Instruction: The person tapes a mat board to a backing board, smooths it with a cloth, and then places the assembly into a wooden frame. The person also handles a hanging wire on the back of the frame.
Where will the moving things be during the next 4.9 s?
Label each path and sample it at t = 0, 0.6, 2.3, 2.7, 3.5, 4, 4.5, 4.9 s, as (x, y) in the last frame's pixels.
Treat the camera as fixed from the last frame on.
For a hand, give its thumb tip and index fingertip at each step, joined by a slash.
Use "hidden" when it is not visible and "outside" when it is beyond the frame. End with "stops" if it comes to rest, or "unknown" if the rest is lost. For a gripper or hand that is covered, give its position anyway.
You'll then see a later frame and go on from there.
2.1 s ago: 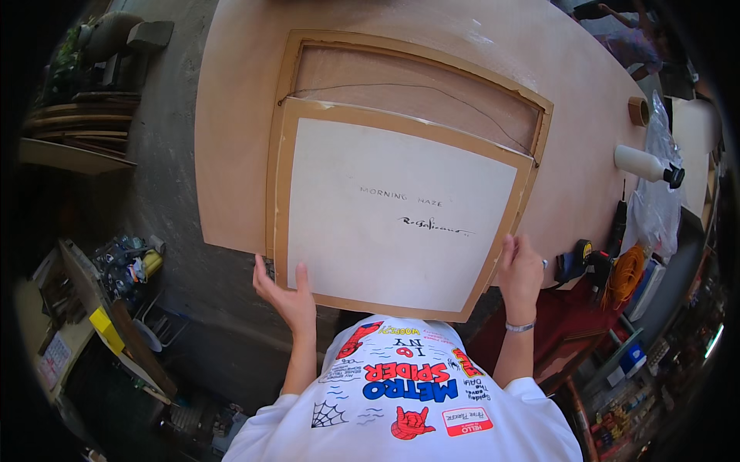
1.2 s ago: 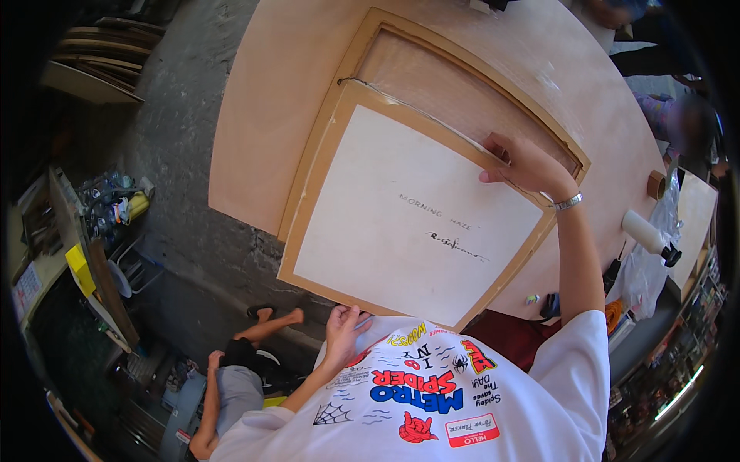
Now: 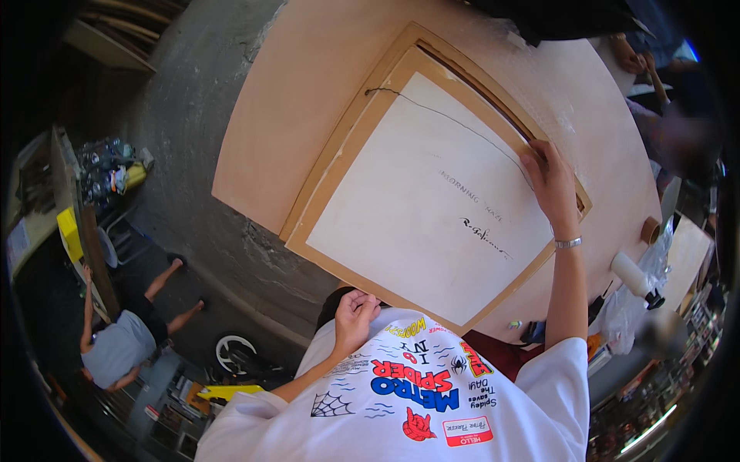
white signed backing board with brown taped edges: (430, 199) (438, 203) (450, 205) (447, 195) (431, 172) (429, 172) (432, 179) (437, 184)
wooden picture frame: (437, 179) (437, 179) (437, 179) (437, 179) (419, 163) (418, 164) (422, 173) (428, 179)
left hand: (371, 295)/(366, 291) (403, 284)/(384, 284) (389, 273)/(386, 286) (312, 236)/(286, 218) (269, 201)/(261, 193) (273, 199)/(262, 193) (278, 195)/(271, 178) (279, 198)/(278, 184)
right hand: (527, 155)/(534, 144) (539, 143)/(550, 137) (557, 147)/(563, 130) (575, 255)/(577, 250) (460, 311)/(474, 305) (461, 306)/(468, 305) (467, 311)/(470, 310) (468, 313)/(475, 309)

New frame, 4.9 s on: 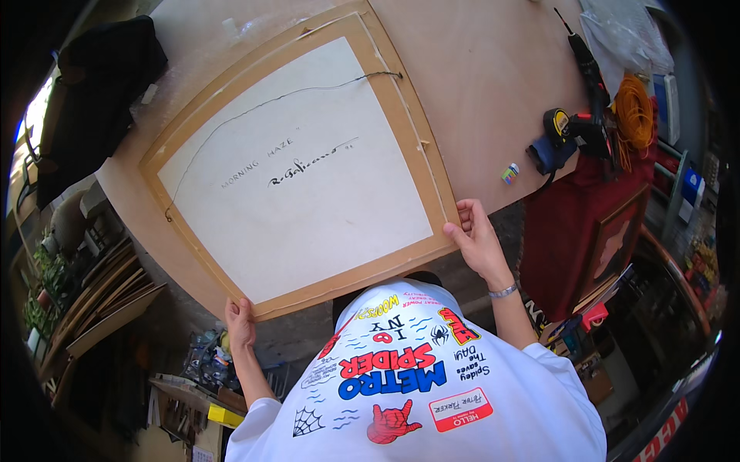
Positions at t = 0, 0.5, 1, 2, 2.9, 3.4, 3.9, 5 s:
small scrap of brown tape: (424, 143) (424, 143) (424, 143) (424, 143) (423, 139) (421, 139) (420, 116) (495, 256)
left hand: (243, 299)/(243, 287) (240, 296)/(243, 287) (262, 300)/(246, 291) (243, 284)/(232, 282) (346, 204)/(340, 183) (407, 150)/(417, 132) (408, 150)/(410, 112) (364, 95)/(357, 76)
right hand: (444, 224)/(455, 209) (440, 219)/(442, 210) (441, 205)/(456, 198) (450, 141)/(453, 133) (432, 144)/(434, 139) (428, 148)/(426, 137) (428, 135)/(426, 120) (507, 255)/(504, 248)

